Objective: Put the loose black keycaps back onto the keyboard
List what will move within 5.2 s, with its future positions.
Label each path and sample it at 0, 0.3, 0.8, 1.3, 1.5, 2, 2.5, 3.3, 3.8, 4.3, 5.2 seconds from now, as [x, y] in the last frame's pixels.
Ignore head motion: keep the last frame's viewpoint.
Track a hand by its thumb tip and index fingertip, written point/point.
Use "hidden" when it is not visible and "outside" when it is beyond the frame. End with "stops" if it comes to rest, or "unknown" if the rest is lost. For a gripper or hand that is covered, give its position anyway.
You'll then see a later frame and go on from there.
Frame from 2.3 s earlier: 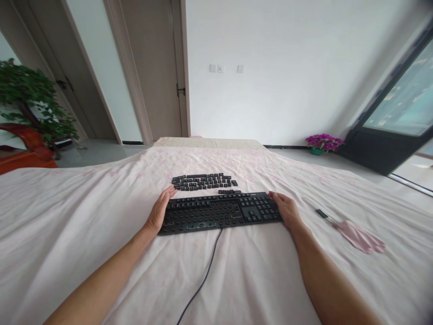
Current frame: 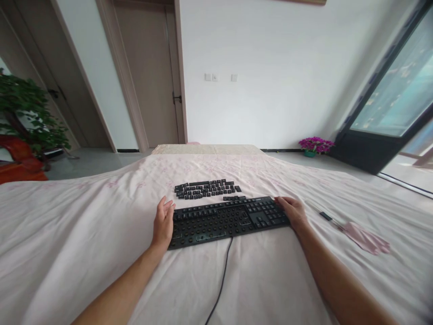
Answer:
small black keycap: [225, 199] [225, 199] [225, 199] [225, 199] [225, 199] [225, 199] [225, 199] [225, 199] [224, 198] [223, 194] [218, 206]
left hand: [173, 205]/[166, 197] [169, 203]/[165, 197] [167, 202]/[163, 196] [168, 202]/[164, 196] [168, 202]/[164, 196] [168, 202]/[164, 196] [168, 202]/[165, 195] [167, 199]/[166, 193] stops
right hand: [278, 197]/[275, 199] [277, 198]/[274, 200] [278, 199]/[274, 201] [279, 199]/[274, 201] [279, 200]/[274, 201] [280, 200]/[275, 202] [279, 200]/[275, 199] [235, 193]/[232, 194] [224, 195]/[224, 196] [224, 194]/[222, 193] [218, 208]/[216, 206]

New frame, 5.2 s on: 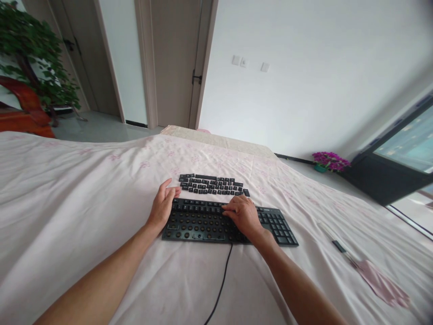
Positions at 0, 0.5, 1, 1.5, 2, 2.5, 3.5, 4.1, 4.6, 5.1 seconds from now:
small black keycap: [236, 201] [236, 201] [236, 201] [236, 201] [236, 201] [236, 201] [233, 197] [229, 209] stops
right hand: [224, 211]/[223, 209] [224, 212]/[222, 211] [224, 212]/[223, 212] [224, 211]/[223, 212] [230, 219]/[221, 211] [248, 199]/[240, 198] [235, 199]/[233, 196] [232, 212]/[228, 210] [231, 212]/[228, 214] [240, 222]/[226, 211]

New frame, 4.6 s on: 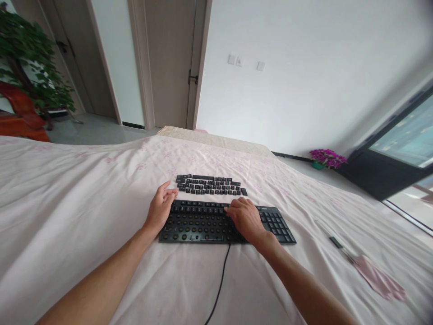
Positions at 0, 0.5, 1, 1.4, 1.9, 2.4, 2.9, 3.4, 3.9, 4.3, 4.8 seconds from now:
small black keycap: hidden [238, 202] [238, 202] [238, 200] [237, 198] [234, 209] stops
right hand: [228, 212]/[225, 214] [237, 222]/[224, 211] [244, 201]/[240, 201] [240, 199]/[238, 199] [239, 198]/[238, 200] [235, 212]/[231, 210] [235, 214]/[231, 212] [237, 220]/[230, 214] [252, 199]/[248, 199] [244, 200]/[244, 200] [242, 199]/[241, 200]

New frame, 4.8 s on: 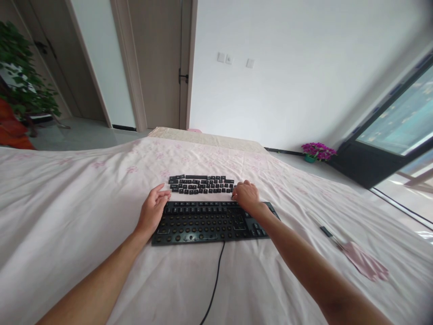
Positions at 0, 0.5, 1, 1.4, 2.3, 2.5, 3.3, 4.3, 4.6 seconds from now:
small black keycap: [234, 198] [234, 197] [234, 197] [233, 196] [231, 208] stops
right hand: [235, 196]/[234, 197] [236, 193]/[235, 197] [237, 195]/[234, 196] [236, 197]/[233, 196] [234, 211]/[231, 209] [232, 211]/[231, 210] [232, 211]/[232, 215] [248, 194]/[248, 194] [243, 198]/[244, 198]

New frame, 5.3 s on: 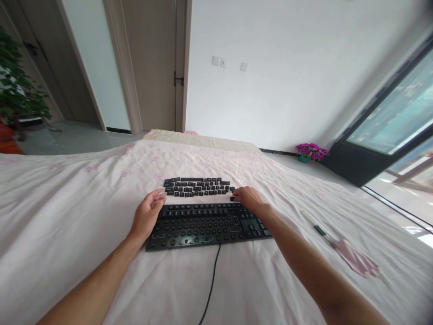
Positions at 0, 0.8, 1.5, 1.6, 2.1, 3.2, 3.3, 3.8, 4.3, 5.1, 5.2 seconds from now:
wide black keycap: [233, 199] [232, 196] [233, 197] [233, 195] [232, 198] [233, 210] stops
right hand: [237, 198]/[234, 196] [236, 197]/[235, 198] [237, 200]/[235, 200] [235, 199]/[233, 197] [234, 202]/[231, 198] [235, 210]/[231, 212] [234, 210]/[231, 212] [235, 213]/[231, 212] [239, 217]/[230, 210] [265, 207]/[265, 200] [265, 208]/[265, 200]

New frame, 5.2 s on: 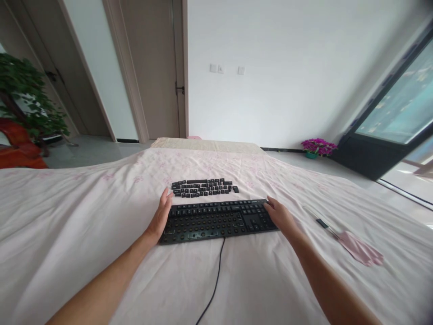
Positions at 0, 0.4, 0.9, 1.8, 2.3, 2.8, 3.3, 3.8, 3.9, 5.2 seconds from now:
black keyboard: [220, 220] [220, 220] [220, 220] [220, 220] [220, 220] [213, 216] [211, 215] stops
black keyboard cable: [216, 283] [216, 283] [216, 283] [177, 296] [117, 307] [127, 266] stops
left hand: [170, 199]/[168, 189] [157, 195]/[159, 187] [159, 198]/[156, 191] [191, 278]/[197, 262] [162, 224]/[159, 215] [157, 219]/[155, 224] [154, 209]/[159, 203] stops
right hand: [266, 204]/[266, 196] [269, 202]/[265, 197] [272, 203]/[268, 199] [270, 204]/[265, 199] [267, 205]/[263, 199] [260, 206]/[258, 199] [262, 204]/[260, 199] [207, 191]/[205, 191] [192, 191]/[190, 191] [171, 195]/[170, 194]

